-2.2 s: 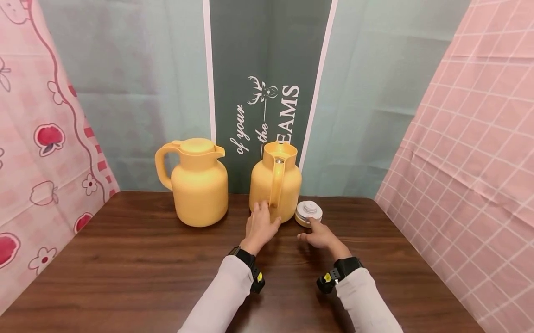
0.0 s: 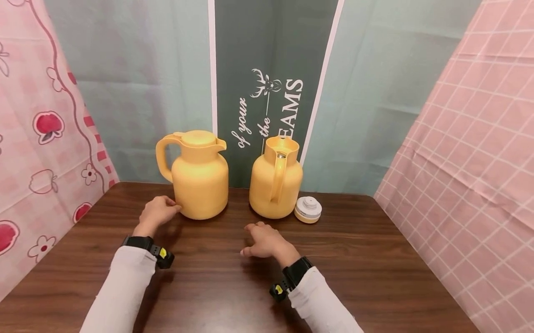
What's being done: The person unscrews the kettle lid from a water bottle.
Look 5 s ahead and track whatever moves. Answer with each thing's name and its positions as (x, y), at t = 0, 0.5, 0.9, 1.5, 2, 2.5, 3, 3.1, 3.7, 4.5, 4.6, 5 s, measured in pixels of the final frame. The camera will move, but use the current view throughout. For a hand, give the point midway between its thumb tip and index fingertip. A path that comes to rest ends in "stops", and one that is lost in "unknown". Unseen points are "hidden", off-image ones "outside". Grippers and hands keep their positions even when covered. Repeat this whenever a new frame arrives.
yellow thermos kettle: (199, 180) (199, 180) (199, 180) (199, 181) (198, 182) (198, 181) (198, 182) (198, 182) (200, 187) (211, 199) (213, 202) (220, 207)
yellow and white kettle lid: (198, 139) (198, 139) (198, 139) (198, 139) (197, 139) (196, 139) (196, 139) (196, 139) (200, 143) (211, 153) (214, 156) (221, 161)
left hand: (180, 208) (159, 186) (164, 180) (163, 176) (168, 182) (168, 174) (168, 173) (168, 173) (171, 181) (179, 193) (180, 195) (186, 199)
right hand: (247, 243) (234, 244) (232, 244) (228, 242) (230, 239) (229, 240) (229, 241) (229, 241) (236, 242) (253, 247) (256, 247) (264, 251)

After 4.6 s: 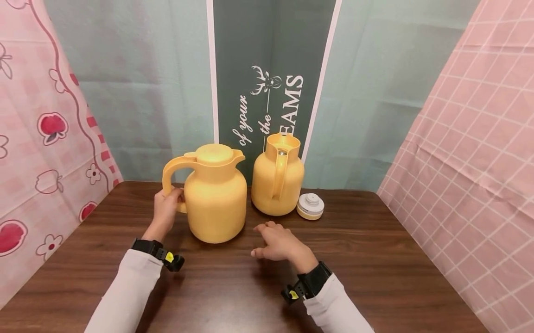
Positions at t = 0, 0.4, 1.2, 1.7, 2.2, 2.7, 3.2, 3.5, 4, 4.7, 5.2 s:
yellow thermos kettle: (214, 200) (221, 205) (238, 217) (251, 224) (265, 233) (276, 238) stops
yellow and white kettle lid: (214, 154) (221, 158) (241, 169) (255, 176) (272, 184) (285, 189) stops
left hand: (183, 193) (188, 197) (205, 206) (217, 212) (231, 220) (242, 223) stops
right hand: (258, 244) (266, 248) (284, 246) (299, 245) (311, 241) (318, 238) (321, 229) (324, 206) (310, 193) (283, 188) (263, 184)

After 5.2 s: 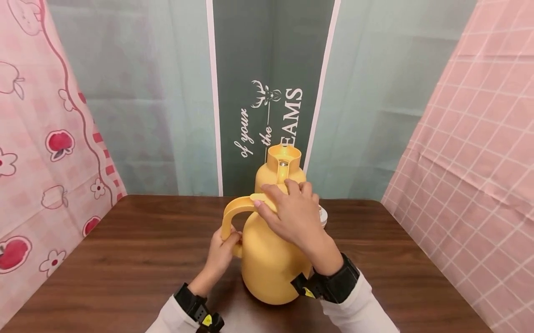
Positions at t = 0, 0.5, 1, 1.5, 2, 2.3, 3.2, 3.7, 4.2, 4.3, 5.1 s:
right hand: (264, 196) (265, 201) (264, 207) (270, 213) (273, 221) (274, 220) (301, 218) (318, 207) (313, 193) (314, 192) (300, 184)

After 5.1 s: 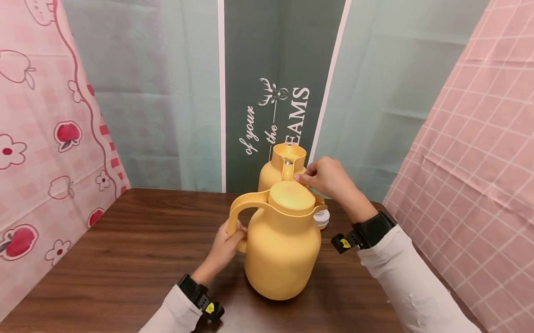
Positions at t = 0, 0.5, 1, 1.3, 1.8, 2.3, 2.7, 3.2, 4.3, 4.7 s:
right hand: (306, 182) (287, 178) (269, 182) (266, 188) (266, 200) (272, 209) (279, 216) (299, 223) (330, 206) (329, 199)

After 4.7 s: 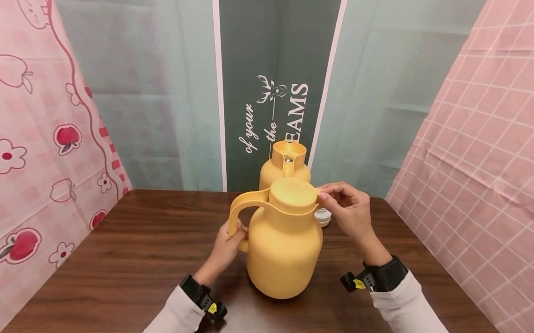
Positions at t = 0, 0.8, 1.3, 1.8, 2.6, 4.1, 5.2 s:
yellow and white kettle lid: (295, 193) (293, 193) (292, 193) (292, 193) (291, 193) (330, 177) (346, 211)
right hand: (329, 197) (327, 195) (331, 203) (304, 197) (280, 202) (324, 174) (339, 208)

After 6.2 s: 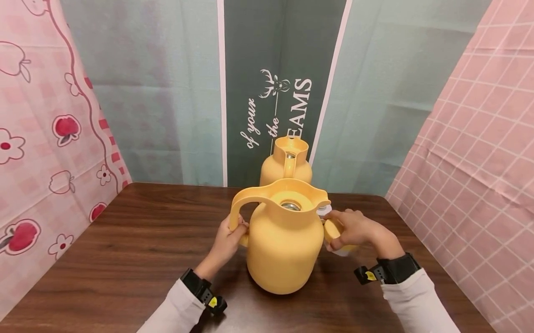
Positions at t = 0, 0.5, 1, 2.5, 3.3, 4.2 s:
yellow and white kettle lid: (340, 236) (338, 238) (338, 233) (331, 254) (328, 264) (324, 261)
left hand: (249, 228) (250, 227) (250, 228) (249, 227) (249, 230) (239, 235)
right hand: (333, 235) (335, 235) (350, 242) (339, 257) (338, 268) (333, 266)

